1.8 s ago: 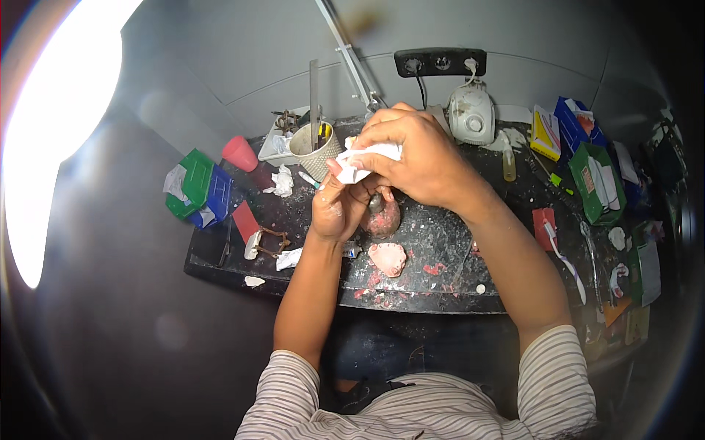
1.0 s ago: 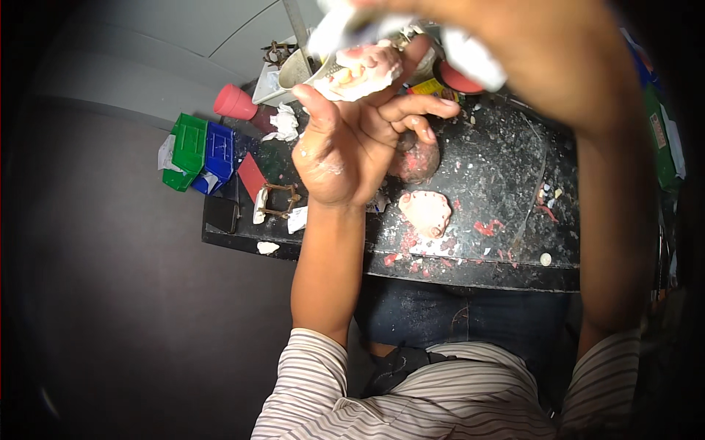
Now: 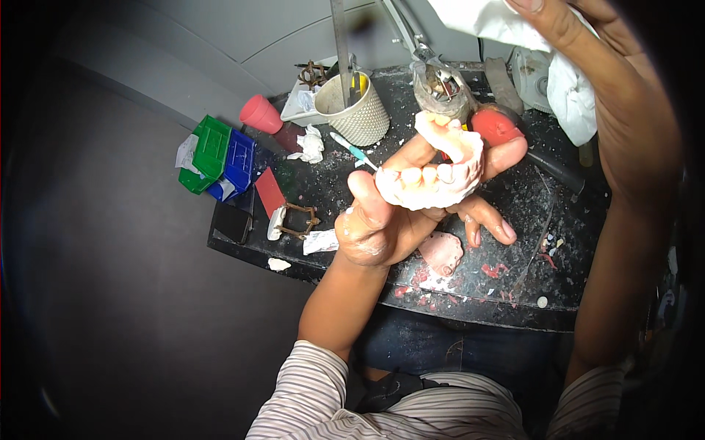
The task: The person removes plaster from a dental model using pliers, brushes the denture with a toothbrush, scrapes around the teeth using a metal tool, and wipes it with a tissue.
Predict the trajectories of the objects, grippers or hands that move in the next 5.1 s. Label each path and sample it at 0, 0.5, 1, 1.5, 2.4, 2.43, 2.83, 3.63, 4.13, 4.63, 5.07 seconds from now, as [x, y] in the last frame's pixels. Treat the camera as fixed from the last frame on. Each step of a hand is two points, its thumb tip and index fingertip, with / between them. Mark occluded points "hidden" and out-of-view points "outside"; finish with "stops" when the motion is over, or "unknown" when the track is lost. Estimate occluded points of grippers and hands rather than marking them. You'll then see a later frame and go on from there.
lower denture on white plaster model: [437, 167] [412, 135] [394, 127] [383, 153] [364, 167] [364, 166] [372, 166] [384, 164] [391, 168] [401, 164] [391, 164]
crumpled white tissue: [534, 49] [527, 50] [531, 48] [425, 155] [392, 192] [391, 187] [393, 187] [408, 167] [413, 168] [465, 117] [502, 110]
left hand: [327, 175]/[470, 115] [316, 139]/[444, 93] [318, 113]/[429, 88] [358, 116]/[411, 120] [360, 134]/[373, 167] [362, 137]/[368, 174] [369, 135]/[371, 182] [381, 131]/[409, 147] [390, 134]/[425, 148] [384, 126]/[441, 154] [384, 119]/[427, 154]
right hand: [537, 37]/[524, 39] [536, 35]/[522, 31] [536, 35]/[524, 26] [427, 145]/[415, 122] [413, 170]/[400, 157] [414, 171]/[401, 160] [418, 169]/[407, 157] [413, 168]/[409, 151] [430, 189]/[421, 158] [444, 150]/[444, 132] [476, 102]/[486, 96]

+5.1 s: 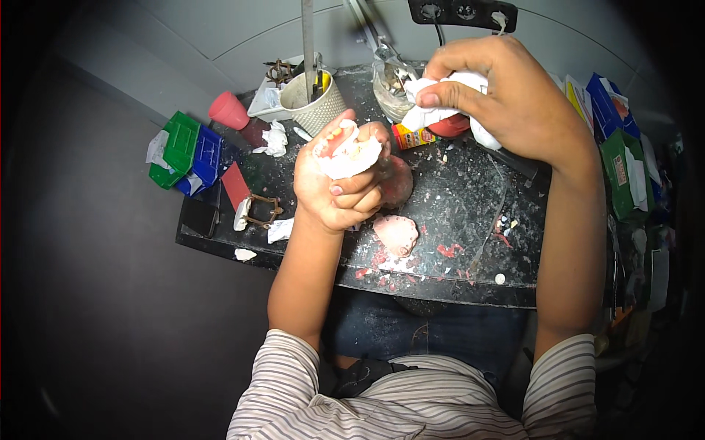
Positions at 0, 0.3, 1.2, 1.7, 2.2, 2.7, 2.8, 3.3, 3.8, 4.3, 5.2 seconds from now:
lower denture on white plaster model: [348, 152] [347, 150] [331, 149] [357, 316] [283, 356] [280, 350] [257, 343] [254, 330] [243, 326] [275, 339] [342, 358]
crumpled white tissue: [453, 102] [453, 108] [514, 202] stops
left hand: [343, 112]/[379, 141] [343, 113]/[378, 139] [274, 147]/[360, 102] [323, 347]/[360, 260] [249, 388]/[277, 310] [251, 375]/[278, 312] [242, 369]/[243, 312] [237, 350]/[240, 306] [227, 348]/[231, 308] [252, 365]/[258, 308] [283, 369]/[348, 317]
right hand: [424, 93]/[435, 88] [428, 102]/[443, 96] [611, 286]/[621, 277] [612, 285]/[616, 279] [541, 299]/[551, 286] [539, 315]/[545, 304] [522, 327]/[582, 273] [522, 319]/[589, 249] [578, 271]/[602, 235] [514, 318]/[522, 297] [528, 216]/[530, 182]

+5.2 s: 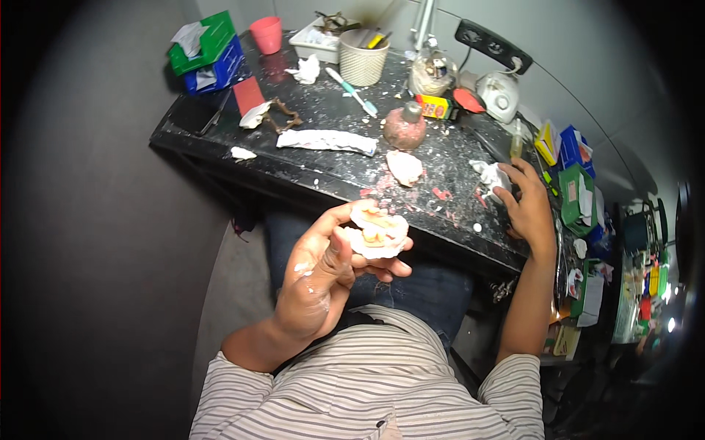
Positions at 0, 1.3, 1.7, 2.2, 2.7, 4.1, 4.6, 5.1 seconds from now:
lower denture on white plaster model: [377, 233] [405, 258] [425, 282] [429, 291] [410, 278] [369, 240] [386, 247] [395, 255]
purple and white toothbrush: [540, 236] [540, 236] [540, 236] [540, 236] [540, 236] [540, 236] [553, 227] [485, 291]
left hand: [326, 224]/[375, 206] [343, 229]/[414, 243] [388, 256]/[428, 261] [400, 280]/[432, 262] [378, 246]/[429, 249] [335, 206]/[402, 220] [353, 211]/[406, 233] [379, 226]/[408, 244]
right hand: [500, 191]/[505, 168] [463, 246]/[479, 203] [419, 320]/[442, 264] [419, 333]/[443, 284] [406, 309]/[422, 282] [496, 243]/[502, 235] [549, 241]/[547, 239] [478, 291]/[486, 282]

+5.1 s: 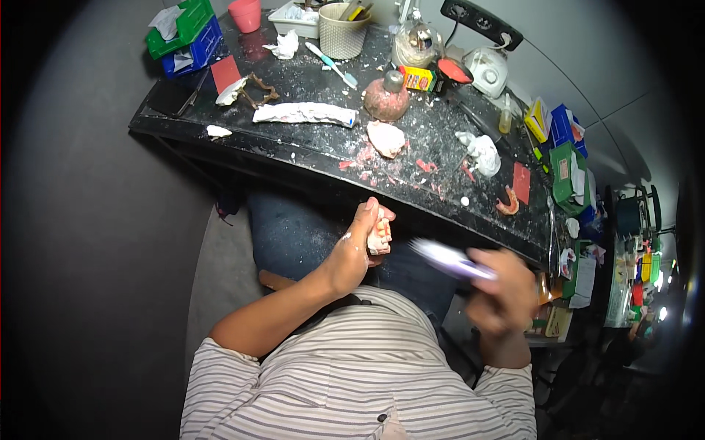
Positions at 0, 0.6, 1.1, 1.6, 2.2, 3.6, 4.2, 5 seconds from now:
lower denture on white plaster model: [380, 232] [382, 238] [383, 246] [383, 249] [384, 249] [394, 257] [399, 244] [404, 230]
purple and white toothbrush: [476, 269] [452, 249] [440, 244] [431, 259] [431, 255] [488, 251] [471, 271] [519, 207]
left hand: [362, 202]/[394, 221] [370, 205]/[395, 227] [373, 210]/[395, 232] [378, 210]/[396, 235] [379, 209]/[399, 239] [361, 215]/[403, 232] unknown
right hand: [468, 269]/[476, 259] [461, 251]/[464, 242] [449, 251]/[455, 241] [447, 258]/[454, 247] [441, 262]/[449, 250] [490, 257]/[494, 251] [470, 279]/[482, 265] [564, 255]/[574, 247]

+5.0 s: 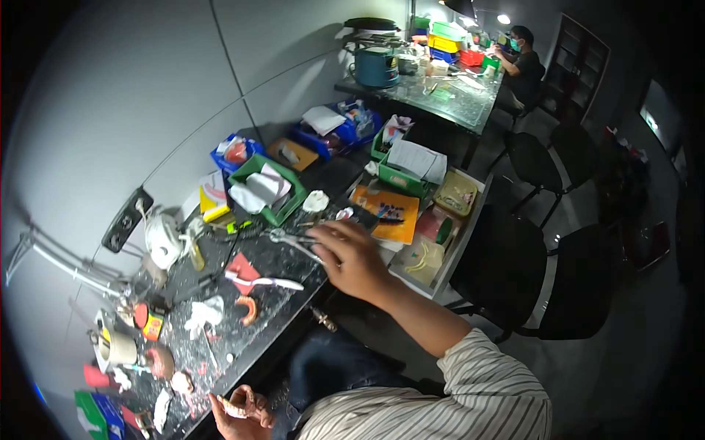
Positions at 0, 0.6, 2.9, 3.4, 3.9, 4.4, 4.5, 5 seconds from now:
lower denture on white plaster model: [237, 407] hidden outside [174, 344] [152, 330] [162, 349] [164, 358] [176, 364]
thin metal scraping tool: hidden hidden hidden [238, 211] [193, 275] [213, 304] [204, 310] [194, 355]
left hand: [205, 393]/[245, 391] [205, 364]/[243, 356] outside/[207, 426] [156, 339]/[191, 334] [164, 331]/[167, 321] [162, 338]/[169, 332] [166, 346]/[169, 339] [187, 361]/[172, 346]
right hand: [321, 248]/[315, 232] [441, 126]/[441, 120] [430, 41]/[416, 32] [253, 231]/[241, 205] [215, 231]/[198, 259] [225, 243]/[208, 276] [208, 249]/[185, 296] [186, 324]/[195, 351]

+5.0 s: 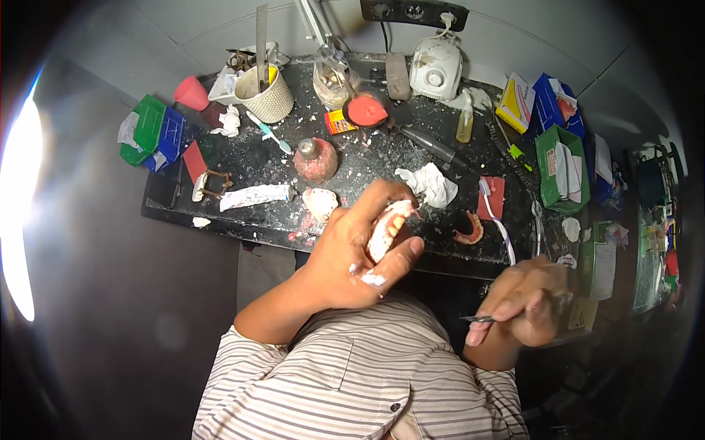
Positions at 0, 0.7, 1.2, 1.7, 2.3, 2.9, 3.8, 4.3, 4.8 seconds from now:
lower denture on white plaster model: [390, 229] [411, 241] [407, 226] [404, 229] [401, 225] [399, 225] [398, 226] [391, 226] [392, 232]
thin metal scraping tool: [501, 318] [502, 295] [477, 273] [472, 267] [468, 265] [468, 265] [470, 264] [484, 256] [491, 259]
left hand: [415, 247]/[408, 208] [434, 308]/[418, 204] [430, 297]/[405, 188] [432, 274]/[397, 192] [431, 284]/[392, 192] [422, 246]/[381, 187] [429, 256]/[389, 192] [417, 280]/[392, 193] [412, 304]/[399, 205]
right hand: [546, 307]/[502, 311] [459, 303]/[474, 272] [454, 255]/[455, 229] [446, 248]/[448, 226] [449, 248]/[440, 225] [444, 244]/[435, 225] [444, 243]/[434, 228] [470, 237]/[452, 225] [475, 259]/[456, 252]

